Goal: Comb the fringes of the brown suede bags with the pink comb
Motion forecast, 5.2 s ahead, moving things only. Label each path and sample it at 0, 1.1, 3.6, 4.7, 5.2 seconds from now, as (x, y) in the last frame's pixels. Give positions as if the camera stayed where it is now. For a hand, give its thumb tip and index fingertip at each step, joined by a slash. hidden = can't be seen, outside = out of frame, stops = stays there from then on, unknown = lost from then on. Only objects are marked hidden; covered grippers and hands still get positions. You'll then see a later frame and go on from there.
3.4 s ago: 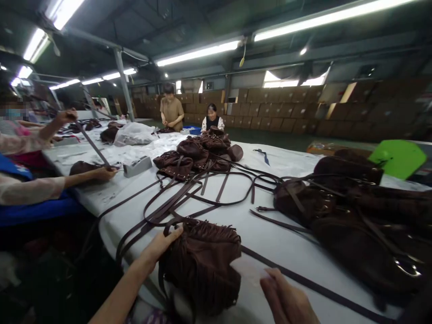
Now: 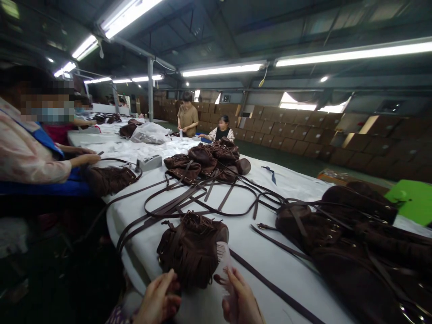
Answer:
brown suede fringed bag: hidden (196, 249) (190, 243) (187, 247) (188, 252)
pink comb: (224, 265) hidden (209, 267) hidden (199, 275)

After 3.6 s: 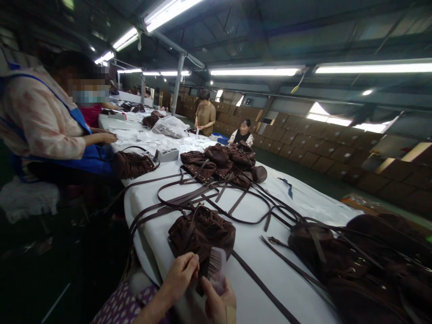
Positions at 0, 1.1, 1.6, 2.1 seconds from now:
brown suede fringed bag: (201, 241) (201, 244) (199, 249) (206, 261)
pink comb: (217, 269) hidden (213, 276) (244, 289)
left hand: (198, 252)/(197, 271) (203, 243)/(201, 248) (214, 280)/(217, 278) (236, 323)/(237, 317)
right hand: (204, 274)/(209, 274) (195, 262)/(186, 272) (217, 266)/(204, 269) (251, 292)/(245, 281)

